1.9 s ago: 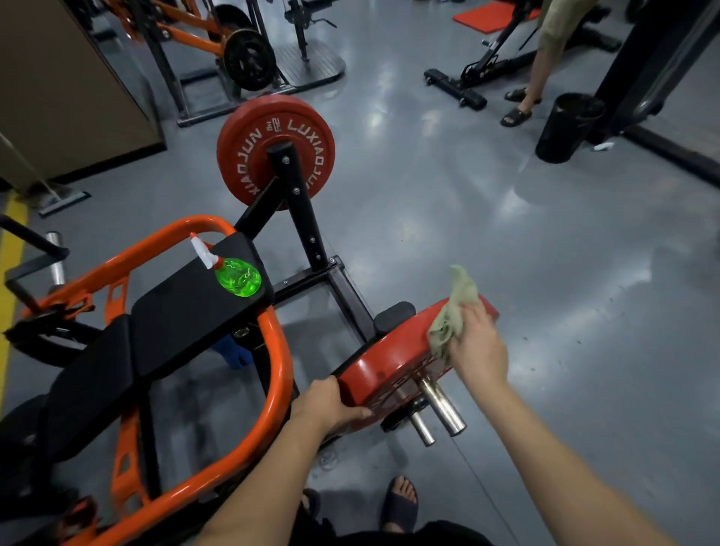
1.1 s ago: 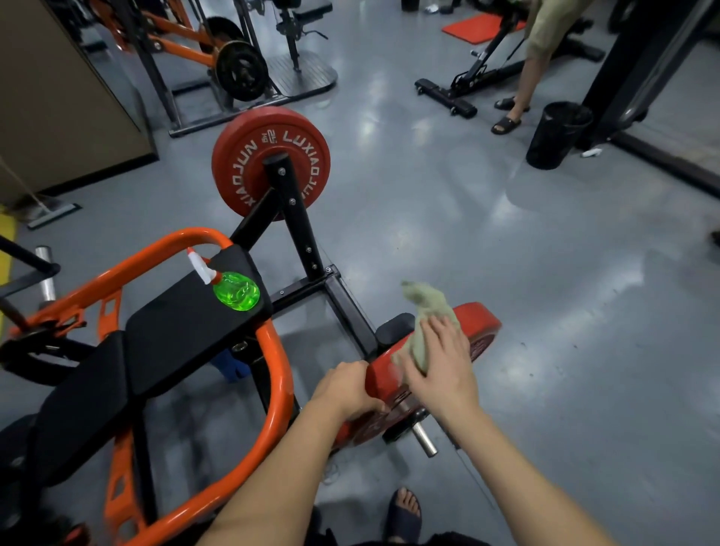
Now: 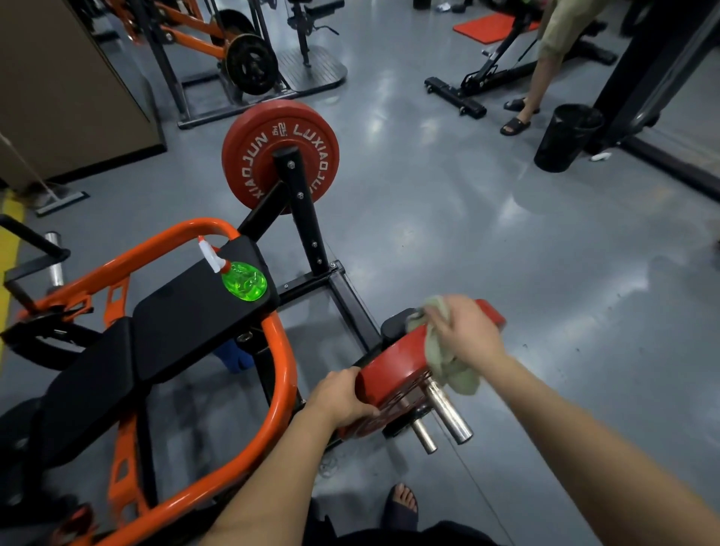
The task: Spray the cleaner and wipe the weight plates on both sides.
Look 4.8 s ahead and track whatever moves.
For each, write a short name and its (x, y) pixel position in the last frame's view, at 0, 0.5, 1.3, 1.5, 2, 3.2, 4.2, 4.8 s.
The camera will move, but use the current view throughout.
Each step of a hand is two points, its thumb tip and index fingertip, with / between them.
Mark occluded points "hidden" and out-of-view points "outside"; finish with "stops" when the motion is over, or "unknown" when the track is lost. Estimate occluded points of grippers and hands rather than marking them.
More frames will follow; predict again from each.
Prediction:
light green cloth: (446, 347) (403, 337) (432, 323) (428, 332) (428, 361) (466, 327) (421, 339) (439, 333)
left hand: (381, 414)/(364, 375) (368, 425)/(355, 381) (402, 397)/(382, 351) (390, 403)/(374, 355) (382, 406)/(370, 370) (380, 410)/(366, 373) (368, 426)/(350, 379) (448, 388)/(401, 320)
right hand: (427, 305)/(433, 314) (391, 345)/(404, 343) (416, 348)/(421, 328) (446, 355)/(439, 342) (410, 328)/(432, 333) (459, 322)/(463, 316) (406, 327)/(437, 312) (435, 333)/(445, 318)

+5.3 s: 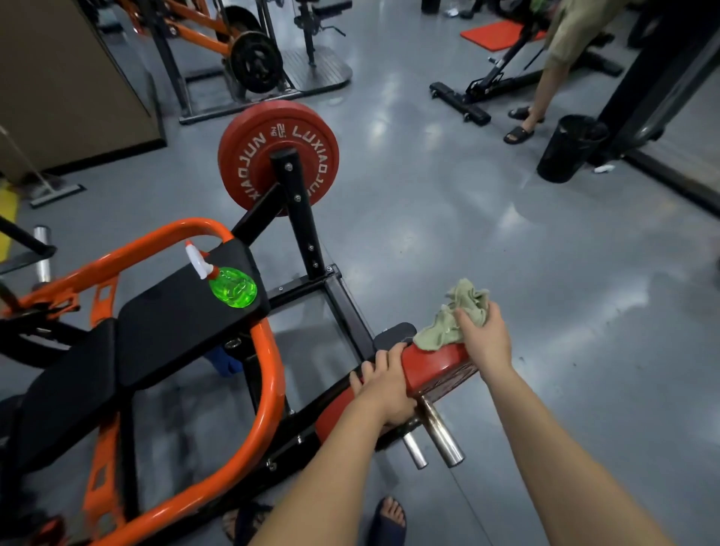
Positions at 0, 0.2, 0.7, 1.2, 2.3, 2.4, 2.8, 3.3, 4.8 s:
light green cloth: (453, 315) (442, 332) (463, 324) (436, 332) (440, 326) (464, 319) (403, 381) (474, 331) (400, 373)
left hand: (416, 402)/(402, 341) (415, 408)/(397, 344) (402, 415)/(387, 352) (403, 416)/(387, 354) (372, 436)/(360, 374) (369, 438)/(358, 374) (380, 445)/(351, 389) (401, 409)/(388, 358) (390, 413)/(381, 371)
right hand: (456, 308)/(470, 304) (451, 327)/(469, 314) (474, 322)/(485, 317) (451, 328)/(465, 311) (454, 319)/(466, 309) (477, 317)/(487, 317) (412, 392)/(417, 359) (487, 329)/(495, 325) (389, 381)/(400, 350)

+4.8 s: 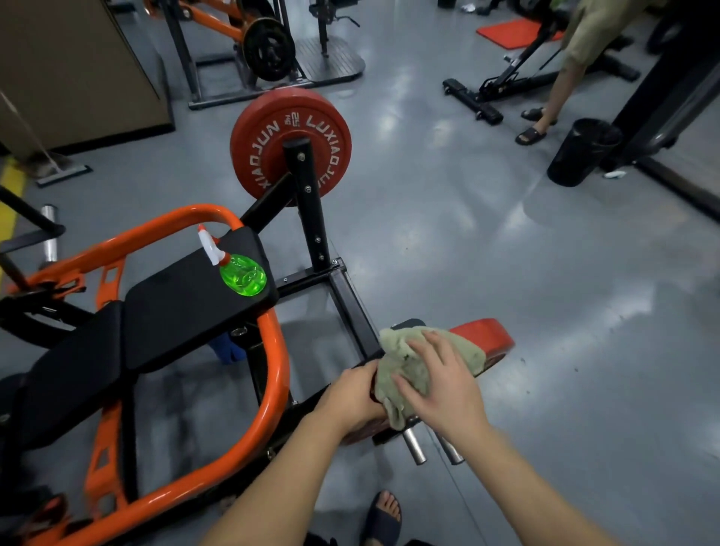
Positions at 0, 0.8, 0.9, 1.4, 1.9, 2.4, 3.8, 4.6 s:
light green cloth: (412, 368) (421, 366) (407, 376) (271, 356) (142, 311) (93, 307) (299, 278) (99, 301)
green spray bottle: (237, 271) (237, 271) (237, 271) (237, 271) (225, 265) (232, 308) (446, 442) (260, 314)
left hand: (400, 407)/(391, 366) (362, 445)/(350, 390) (355, 446)/(342, 394) (249, 305)/(292, 328) (122, 276)/(139, 287) (77, 270)/(92, 286) (304, 234)/(306, 249) (78, 264)/(103, 278)
right hand: (401, 376)/(412, 345) (426, 375)/(434, 350) (403, 387)/(404, 362) (268, 342)/(279, 340) (205, 272)/(239, 232) (218, 284)/(224, 277) (458, 396)/(457, 386) (240, 286)/(248, 281)

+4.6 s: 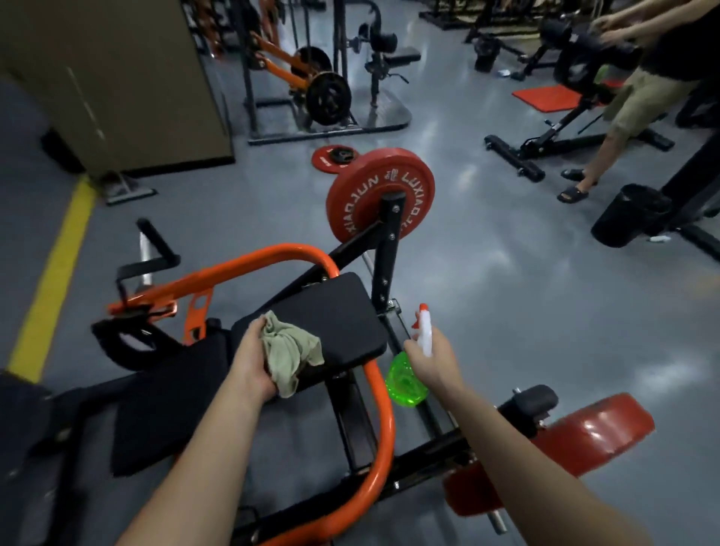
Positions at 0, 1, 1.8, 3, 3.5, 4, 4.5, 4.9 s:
light green cloth: (288, 351) (232, 362) (498, 388) (467, 474) (592, 407) (574, 428) (621, 397) (594, 414)
green spray bottle: (411, 370) (345, 323) stops
left hand: (272, 314)/(293, 330) (231, 323)/(247, 339) (501, 352)/(512, 370) (438, 425)/(450, 422) (458, 434)/(460, 433) (562, 400)/(554, 397) (612, 478)/(567, 423) (579, 501)/(541, 443)
right hand: (409, 345)/(411, 340) (327, 326)/(341, 298) (510, 405)/(511, 371) (482, 534)/(480, 518) (582, 425)/(584, 407) (586, 455)/(577, 430) (619, 416)/(616, 405) (592, 445)/(599, 433)

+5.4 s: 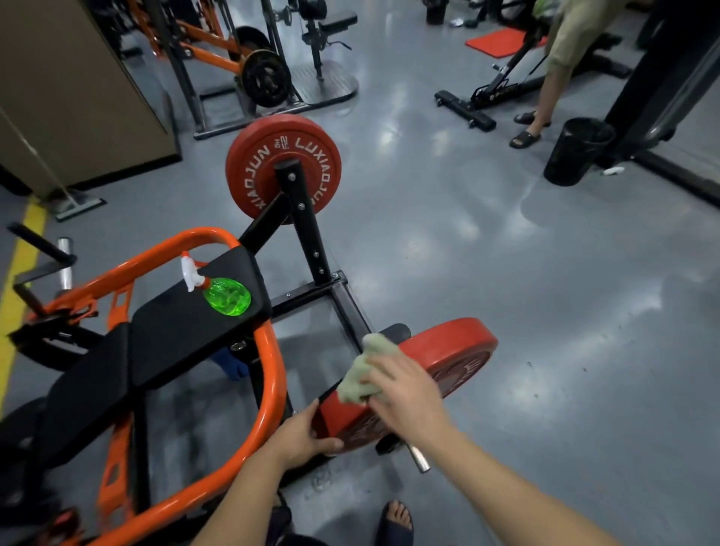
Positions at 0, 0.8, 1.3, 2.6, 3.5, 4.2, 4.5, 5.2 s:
light green cloth: (364, 368) (396, 343) (425, 339) (462, 319) (349, 384) (403, 354) (416, 344) (422, 351)
left hand: (348, 449)/(328, 405) (378, 416)/(359, 380) (375, 421)/(359, 383) (414, 387)/(395, 338) (354, 439)/(336, 392) (395, 407)/(360, 351) (378, 414)/(354, 360) (361, 427)/(340, 374)
right hand: (378, 395)/(364, 384) (405, 354)/(395, 330) (419, 374)/(418, 353) (462, 311)/(463, 313) (359, 420)/(344, 398) (409, 354)/(413, 349) (419, 339)/(435, 336) (428, 354)/(435, 345)

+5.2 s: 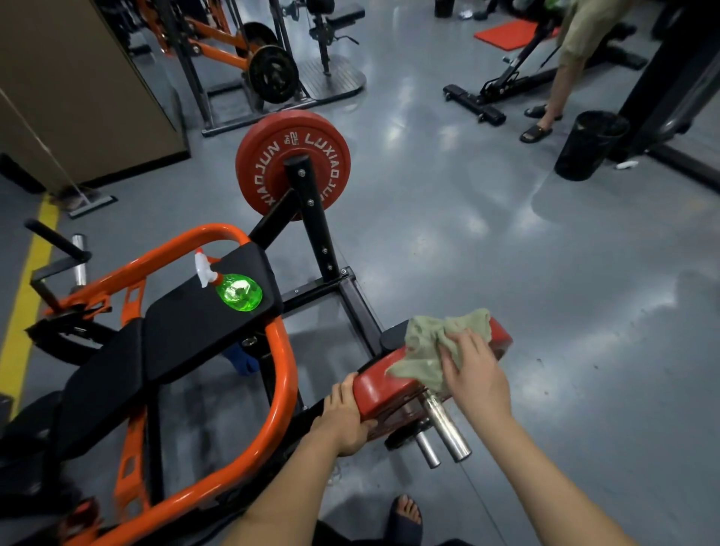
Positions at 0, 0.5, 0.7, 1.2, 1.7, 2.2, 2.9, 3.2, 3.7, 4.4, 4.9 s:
light green cloth: (436, 347) (373, 366) (396, 344) (425, 326) (480, 310) (432, 335) (456, 337) (418, 339) (376, 345) (374, 349) (338, 392)
red weight plate: (422, 377) (423, 374) (419, 373) (419, 376) (416, 372) (419, 369) (414, 375) (417, 377) (401, 380) (391, 377) (391, 377)
left hand: (375, 423)/(353, 369) (381, 427)/(348, 388) (375, 426)/(346, 379) (366, 430)/(345, 382) (424, 388)/(371, 326) (402, 405)/(376, 361) (366, 437)/(344, 386) (372, 436)/(339, 389) (354, 418)/(351, 388) (305, 357)/(320, 367) (279, 322)/(306, 341)
right hand: (442, 351)/(449, 342) (356, 409)/(374, 383) (393, 365)/(405, 345) (412, 351)/(429, 341) (484, 312)/(495, 320) (429, 349)/(441, 337) (457, 354)/(462, 345) (403, 369)/(414, 355) (374, 359)/(385, 349) (353, 369)/(368, 361) (329, 442)/(329, 409)

